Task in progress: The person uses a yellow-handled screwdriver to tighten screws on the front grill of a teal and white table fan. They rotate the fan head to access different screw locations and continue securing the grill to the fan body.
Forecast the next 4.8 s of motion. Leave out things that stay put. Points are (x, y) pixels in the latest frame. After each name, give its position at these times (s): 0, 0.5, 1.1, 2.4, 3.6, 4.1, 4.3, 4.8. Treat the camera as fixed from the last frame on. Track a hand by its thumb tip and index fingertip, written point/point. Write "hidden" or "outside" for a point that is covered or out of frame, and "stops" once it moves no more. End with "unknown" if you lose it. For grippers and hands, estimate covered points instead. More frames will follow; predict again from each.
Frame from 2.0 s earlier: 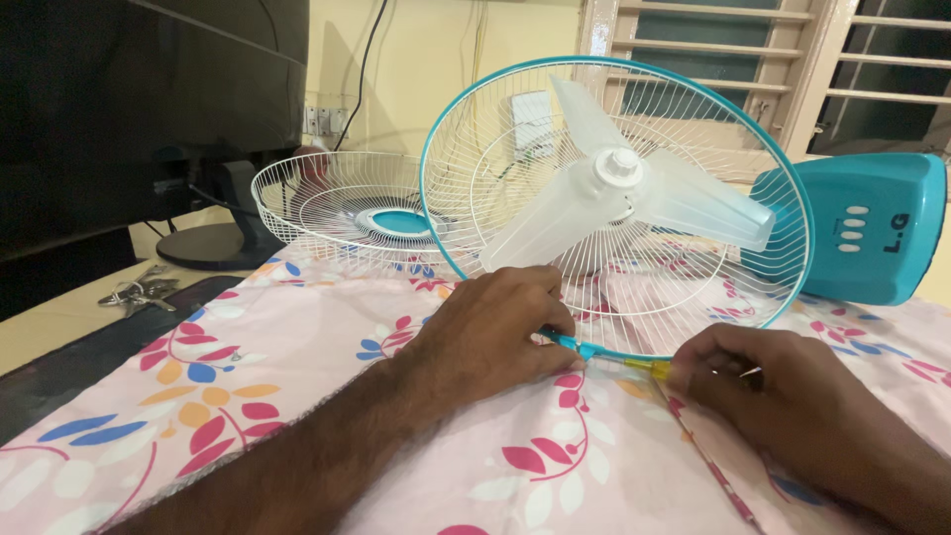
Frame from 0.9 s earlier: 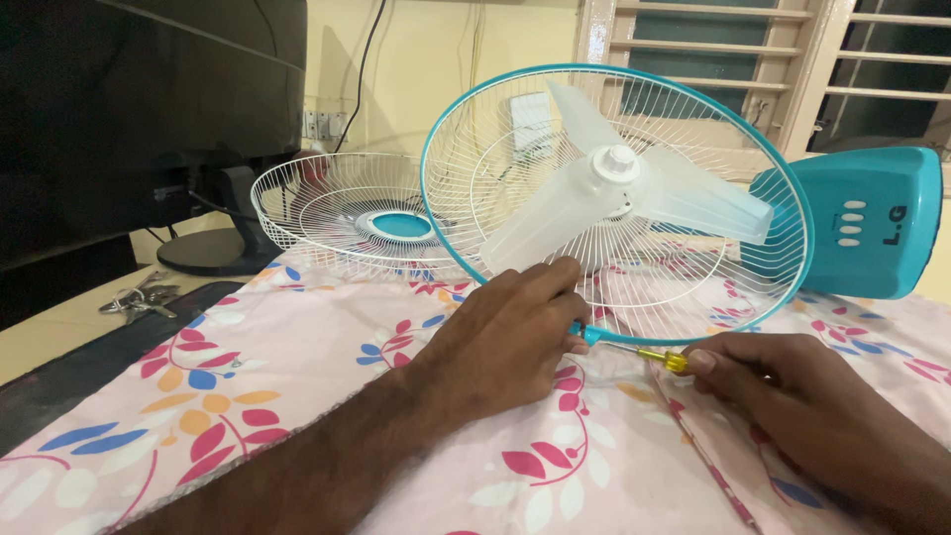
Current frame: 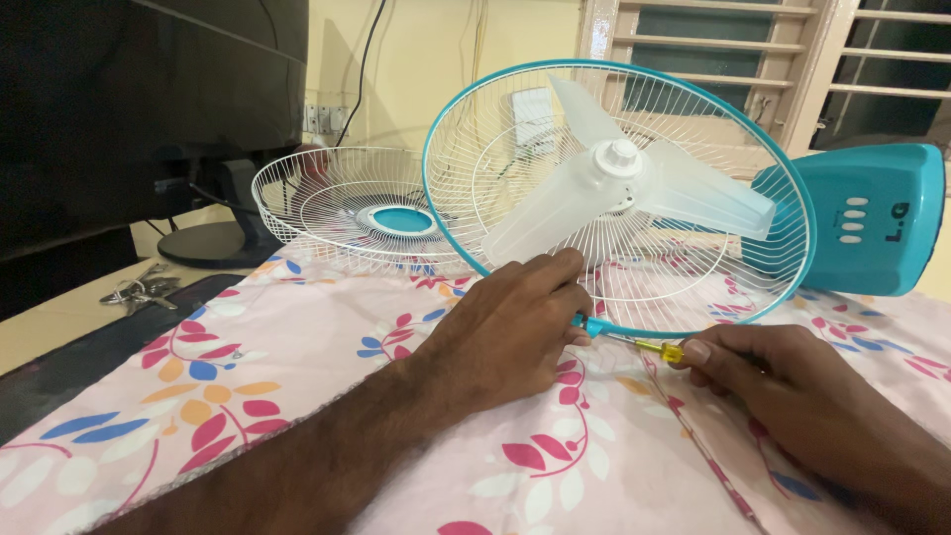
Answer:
right hand: (694, 356)/(694, 379) (689, 342)/(694, 365) (713, 347)/(726, 368) (702, 340)/(711, 389) (691, 363)/(691, 373) (703, 368)/(703, 371) (708, 350)/(714, 391) (674, 372)/(659, 367)

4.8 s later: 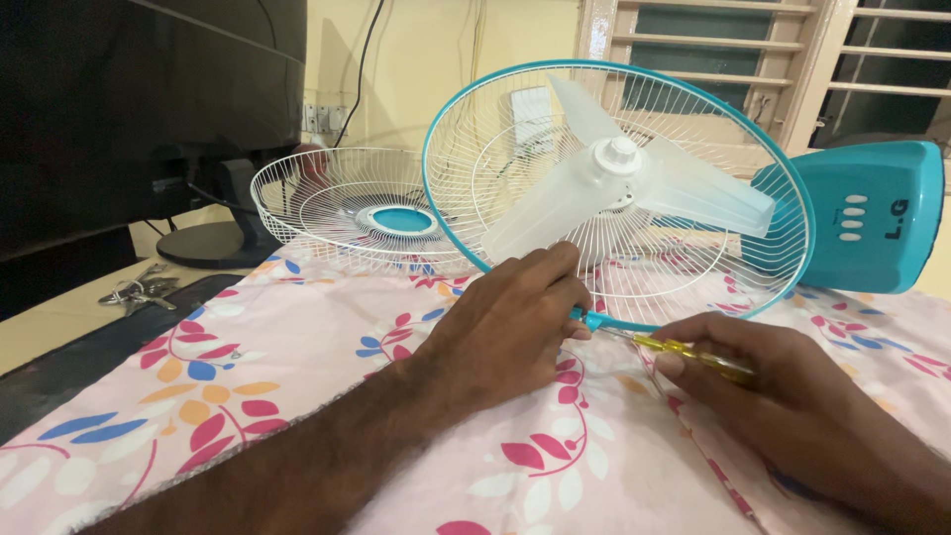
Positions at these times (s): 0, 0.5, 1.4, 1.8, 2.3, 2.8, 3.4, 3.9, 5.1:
yellow-handled screwdriver: (681, 351) (681, 359) (691, 351) (818, 297) (831, 241) (866, 233) (852, 220) (838, 207) (844, 192)
teal grille clamp ring: (618, 196) (617, 197) (583, 167) (605, 193) (612, 223) (631, 239) (617, 228) (611, 207) (612, 196)
left hand: (577, 339)/(575, 316) (580, 344)/(572, 319) (557, 261)/(562, 244) (609, 360)/(607, 345) (622, 344)/(613, 322) (404, 184)/(389, 206) (422, 212)/(432, 220) (415, 183)/(419, 207) (426, 191)/(426, 192)
right hand: (673, 371)/(658, 366) (670, 385)/(663, 356) (672, 367)/(670, 342) (779, 256)/(763, 304) (782, 236)/(783, 268) (822, 241)/(830, 254) (809, 218)/(810, 235) (802, 208)/(819, 207) (796, 194)/(806, 202)

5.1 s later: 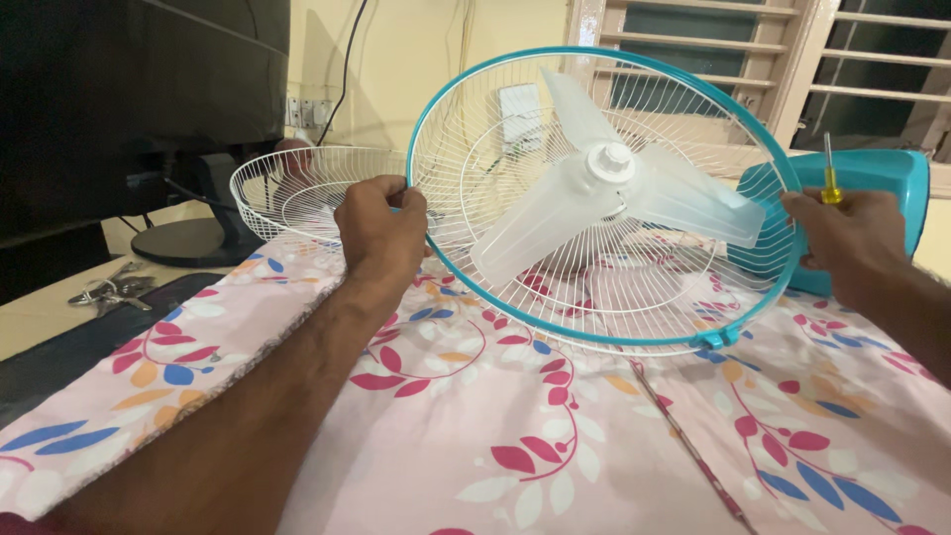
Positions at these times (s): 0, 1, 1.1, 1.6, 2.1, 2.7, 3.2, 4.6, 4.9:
yellow-handled screwdriver: (832, 195) (840, 195) (843, 194) (838, 191) (825, 183) (824, 181) (823, 185) (825, 259) (806, 275)
left hand: (417, 190)/(418, 190) (422, 199)/(423, 208) (423, 200)/(424, 207) (422, 200)/(423, 208) (421, 201)/(425, 215) (419, 196)/(419, 221) (422, 198)/(423, 211) (439, 231)/(423, 198) (447, 250)/(413, 195)
right hand: (786, 196)/(795, 204) (792, 202)/(798, 210) (793, 200)/(800, 206) (790, 198)/(802, 205) (788, 192)/(795, 198) (788, 183)/(796, 192) (787, 191)/(799, 200) (769, 269)/(769, 284) (750, 286)/(770, 309)

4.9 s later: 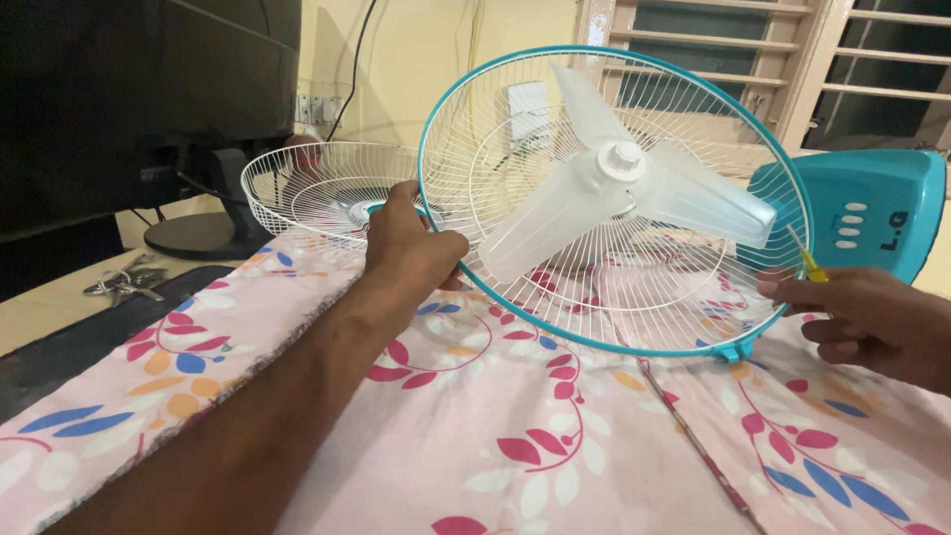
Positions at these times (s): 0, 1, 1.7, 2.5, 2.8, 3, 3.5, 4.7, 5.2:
yellow-handled screwdriver: (816, 275) (813, 294) (817, 293) (829, 290) (851, 286) (841, 289) (837, 266) (823, 280) (800, 295)
left hand: (455, 246)/(422, 191) (479, 272)/(405, 190) (467, 263)/(406, 188) (464, 262)/(407, 185) (457, 250)/(431, 193) (463, 235)/(442, 218) (448, 216)/(442, 214) (466, 254)/(402, 220) (434, 227)/(424, 202)
right hand: (759, 286)/(779, 309) (761, 314)/(769, 334) (765, 307)/(760, 320) (770, 295)/(788, 319) (825, 361)/(782, 290) (824, 375)/(787, 333) (789, 268)/(796, 309) (791, 325)/(769, 311) (751, 314)/(756, 346)

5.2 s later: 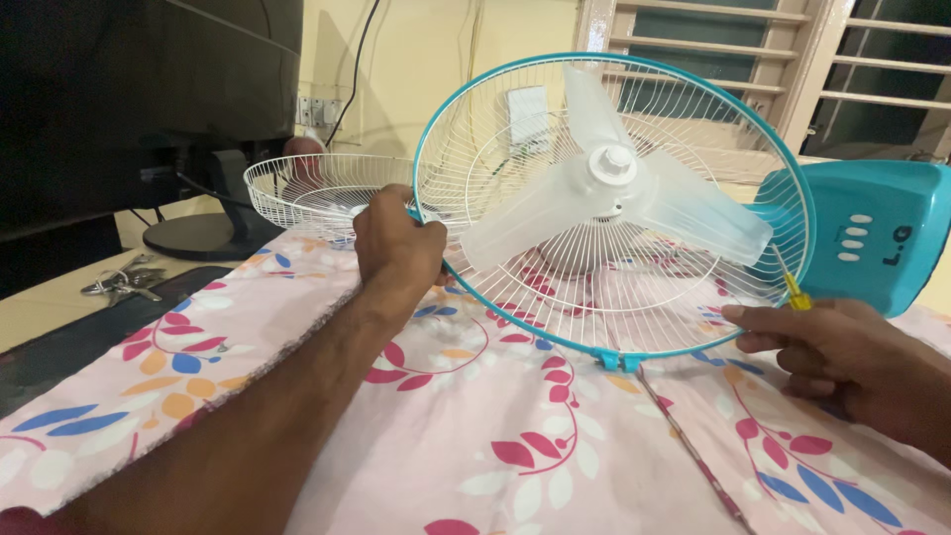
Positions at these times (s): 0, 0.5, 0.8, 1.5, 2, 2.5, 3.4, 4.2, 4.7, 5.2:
yellow-handled screwdriver: (799, 300) (832, 282) (813, 296) (803, 297) (819, 286) (807, 297) (767, 262) (624, 381) (624, 384) (621, 372)
left hand: (434, 229)/(425, 204) (460, 262)/(443, 253) (436, 243)/(417, 215) (440, 238)/(405, 221) (454, 261)/(404, 228) (446, 252)/(409, 225) (513, 362)/(535, 339) (539, 364)/(539, 335) stops
right hand: (750, 319)/(755, 351) (777, 288)/(786, 318) (763, 313)/(775, 339) (757, 311)/(773, 335) (771, 297)/(788, 322) (763, 305)/(782, 334) (767, 274)/(766, 284) (610, 394)/(614, 400) (608, 392)/(612, 394) (618, 368)/(603, 346)

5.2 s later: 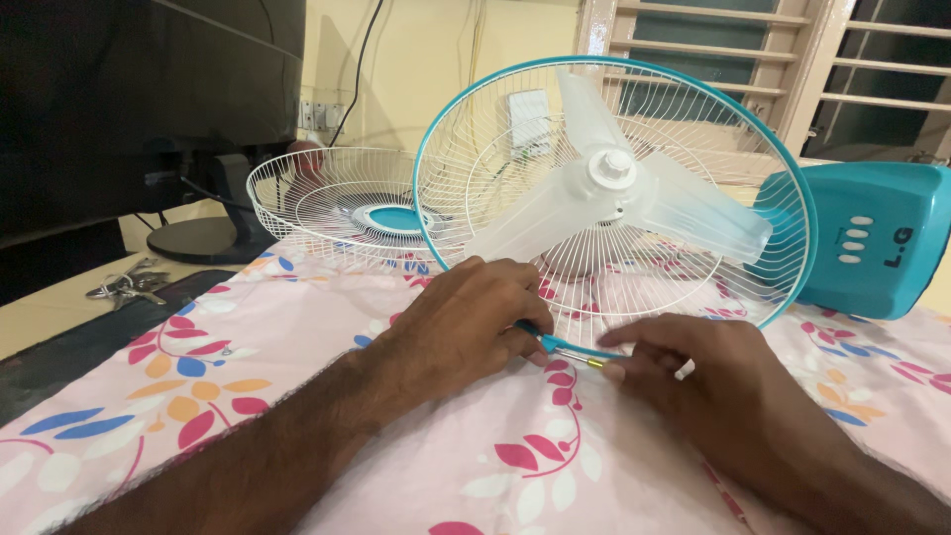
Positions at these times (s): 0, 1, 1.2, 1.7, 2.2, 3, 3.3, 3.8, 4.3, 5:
right hand: (618, 364)/(603, 343) (634, 387)/(624, 376) (630, 387)/(623, 374) (633, 376)/(624, 371) (640, 393)/(624, 365) (639, 377)/(627, 362) (640, 395)/(631, 372) (649, 385)/(640, 373) (641, 378)/(639, 371) (648, 385)/(642, 377)

